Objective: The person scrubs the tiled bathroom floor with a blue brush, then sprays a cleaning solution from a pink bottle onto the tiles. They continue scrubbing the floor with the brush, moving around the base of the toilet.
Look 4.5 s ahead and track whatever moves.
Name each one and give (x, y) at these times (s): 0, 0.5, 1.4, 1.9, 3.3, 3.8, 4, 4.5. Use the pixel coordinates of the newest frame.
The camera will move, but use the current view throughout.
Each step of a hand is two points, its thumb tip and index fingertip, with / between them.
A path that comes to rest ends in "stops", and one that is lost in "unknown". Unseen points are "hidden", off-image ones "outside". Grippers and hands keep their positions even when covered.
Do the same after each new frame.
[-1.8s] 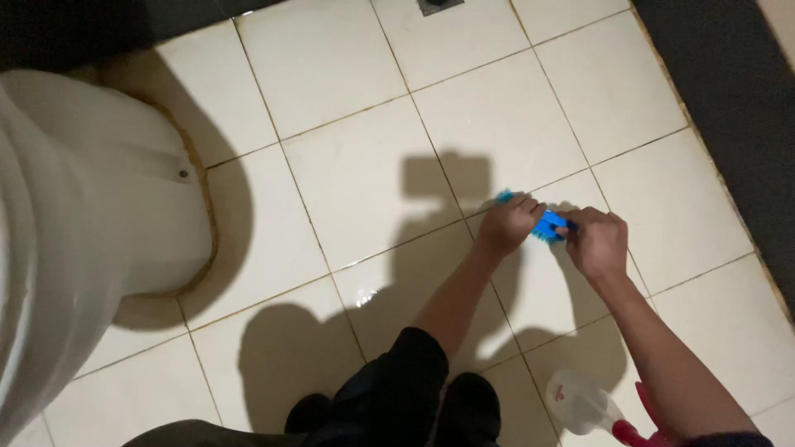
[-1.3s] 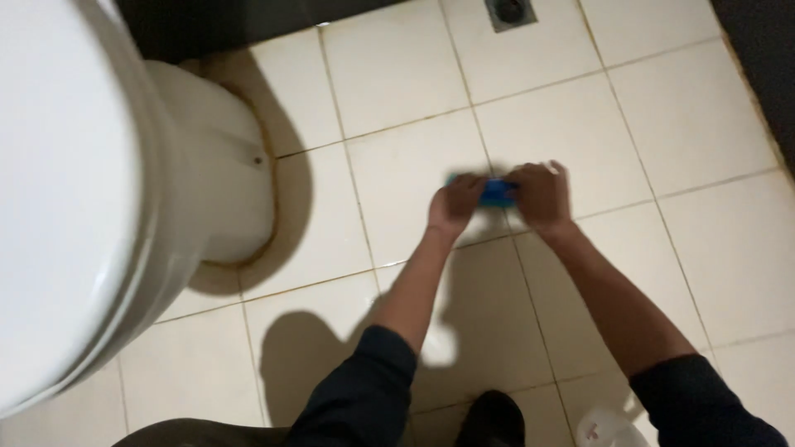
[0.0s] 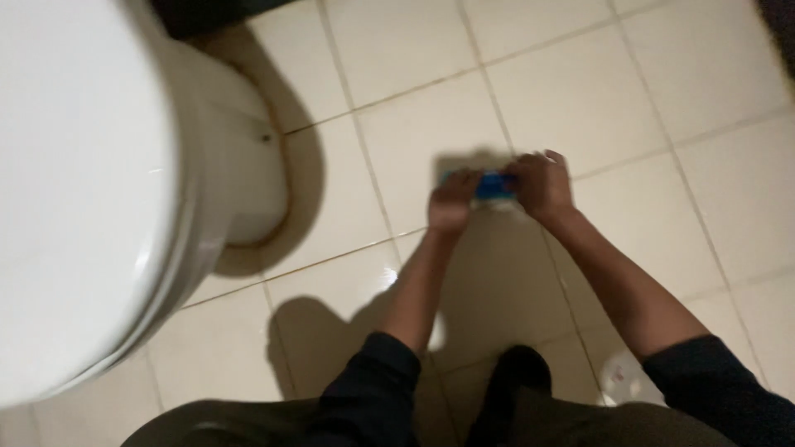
blue scrub brush: (486, 186) (508, 192) (513, 171) (360, 189) (372, 135) (416, 106) (477, 114) (397, 151)
left hand: (477, 202)/(479, 173) (493, 192)/(506, 177) (496, 178)/(509, 160) (347, 205)/(352, 175) (354, 138)/(370, 123) (397, 110)/(412, 92) (464, 115)/(476, 96) (378, 155)/(396, 135)
right hand: (508, 181)/(504, 175) (531, 193)/(530, 184) (534, 169)/(536, 160) (375, 178)/(370, 176) (390, 135)/(387, 124) (429, 100)/(429, 90) (497, 113)/(493, 100) (416, 150)/(411, 141)

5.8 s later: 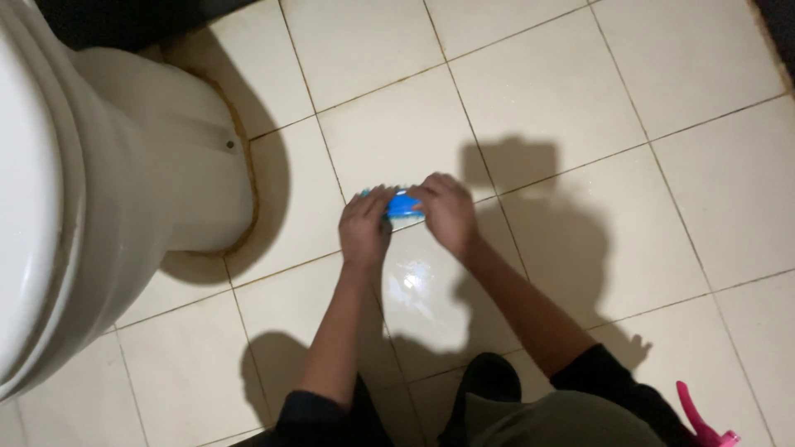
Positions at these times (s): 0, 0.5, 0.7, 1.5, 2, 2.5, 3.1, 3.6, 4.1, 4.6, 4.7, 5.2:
blue scrub brush: (395, 204) (485, 207) (506, 204) (404, 215) (523, 249) (425, 229) (305, 255) (367, 254) stops
clear spray bottle with pink trigger: (703, 427) (703, 427) (703, 427) (703, 427) (703, 427) (703, 427) (703, 427) (703, 427) (703, 427) (703, 427) (703, 427) outside
left hand: (379, 215)/(393, 191) (464, 212)/(488, 192) (485, 206)/(509, 188) (385, 228)/(398, 203) (508, 254)/(529, 238) (403, 242)/(423, 220) (262, 272)/(272, 248) (432, 275)/(428, 234) (647, 401)/(668, 325) outside/(787, 395) outside (728, 445)/(781, 377)
right hand: (417, 206)/(410, 194) (520, 211)/(512, 197) (536, 209)/(531, 195) (420, 219)/(413, 205) (555, 265)/(555, 247) (442, 241)/(440, 228) (318, 256)/(299, 247) (468, 311)/(472, 282) (625, 415)/(648, 392) outside outside (759, 446)/outside

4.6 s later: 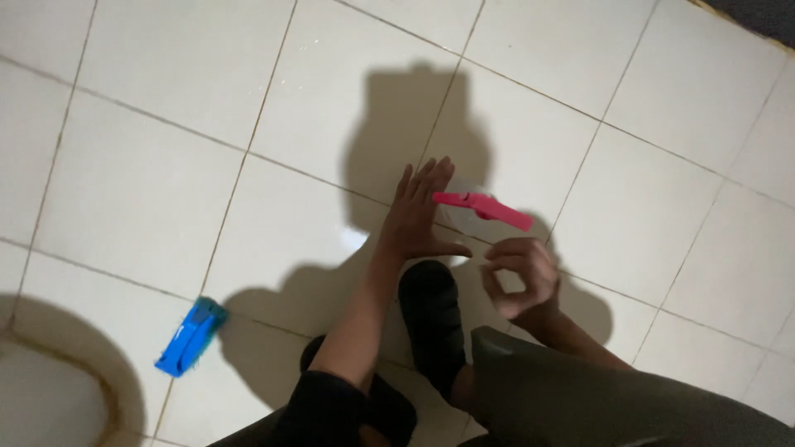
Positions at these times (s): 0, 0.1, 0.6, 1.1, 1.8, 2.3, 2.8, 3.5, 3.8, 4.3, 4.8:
clear spray bottle with pink trigger: (472, 214) (472, 214) (452, 210) (455, 209) (363, 175) (257, 225) (222, 266) (255, 219) (293, 194) (374, 171) (417, 166)
left hand: (470, 252)/(448, 163) (479, 253)/(459, 161) (464, 226)/(439, 150) (449, 221)/(427, 164) (343, 240)/(284, 175) (227, 308)/(135, 277) (198, 320)/(103, 324) (205, 312)/(135, 289) (258, 289)/(191, 255) (348, 269)/(295, 212) (391, 254)/(348, 187)
right hand: (486, 265)/(492, 265) (513, 253)/(520, 252) (447, 229)/(462, 173) (413, 206)/(399, 151) (227, 204)/(210, 172) (97, 296)/(58, 290) outside (71, 302)/(86, 293) (130, 254)/(144, 244) (236, 180)/(252, 176) (311, 155)/(324, 154)

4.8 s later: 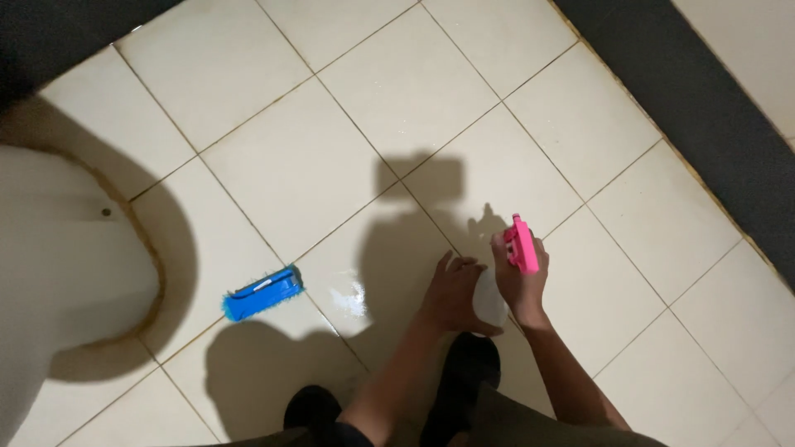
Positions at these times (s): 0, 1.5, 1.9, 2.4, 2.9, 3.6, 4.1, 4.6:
clear spray bottle with pink trigger: (502, 281) (398, 265) (402, 265) (428, 264) (481, 264) (529, 267) (472, 223) (219, 124)
left hand: (496, 335)/(484, 269) (418, 317)/(382, 262) (415, 320)/(379, 259) (435, 307)/(410, 247) (489, 301)/(475, 237) (524, 293)/(525, 234) (480, 260)/(463, 194) (263, 220)/(151, 124)
right hand: (496, 236)/(502, 240) (353, 228)/(372, 234) (364, 230)/(381, 231) (406, 233)/(412, 221) (476, 232)/(491, 215) (533, 239)/(558, 223) (460, 195)/(475, 167) (14, 138)/outside

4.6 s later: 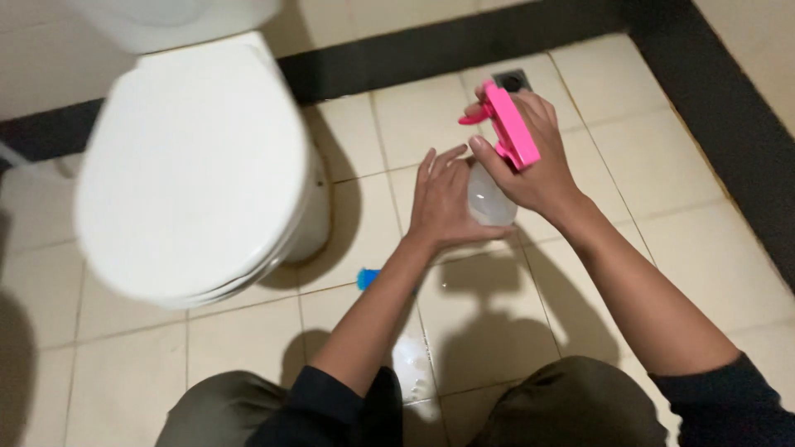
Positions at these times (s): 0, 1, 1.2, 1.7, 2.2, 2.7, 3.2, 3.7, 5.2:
blue scrub brush: (371, 279) (371, 279) (371, 279) (371, 279) (371, 279) (402, 287) (410, 303) (540, 345) (556, 326)
clear spray bottle with pink trigger: (494, 174) (224, 169) (222, 180) (194, 191) (194, 191) (194, 191) (194, 191) hidden hidden
left hand: (510, 231)/(476, 161) (270, 231)/(185, 184) (269, 232)/(161, 179) (305, 267)/(221, 233) (404, 302)/(399, 261) (408, 296)/(405, 270) (412, 299)/(416, 283) (537, 332)/(550, 325) (566, 313)/(579, 305)
right hand: (473, 143)/(479, 97) (106, 160)/(81, 119) (98, 184)/(62, 108) (257, 197)/(245, 105) (415, 266)/(405, 225) (420, 295)/(417, 270) (431, 302)/(432, 288) (572, 350)/(576, 338) (594, 334)/(601, 320)

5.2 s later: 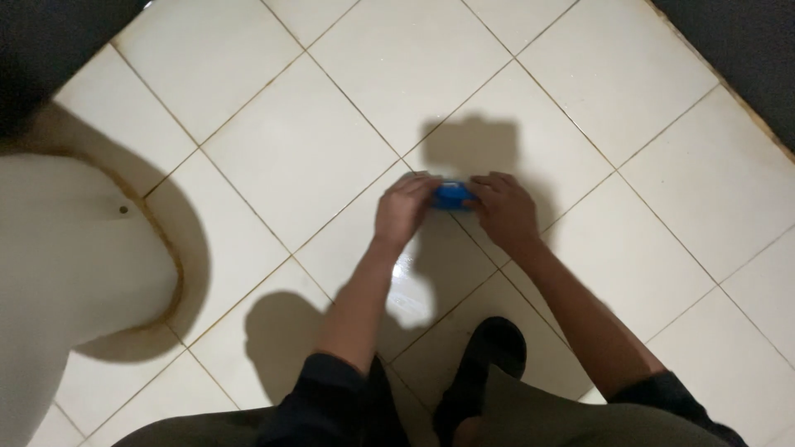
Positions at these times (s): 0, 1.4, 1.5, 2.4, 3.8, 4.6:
blue scrub brush: (443, 195) (444, 192) (466, 202) (478, 217) (440, 231) (337, 161)
left hand: (431, 195)/(440, 179) (437, 193)/(447, 180) (457, 201)/(469, 189) (462, 214)/(478, 205) (423, 230)/(441, 220) (318, 161)/(334, 144)
right hand: (468, 203)/(469, 184) (468, 207)/(465, 192) (491, 218)/(489, 204) (502, 232)/(502, 219) (456, 255)/(459, 238) (346, 170)/(343, 152)

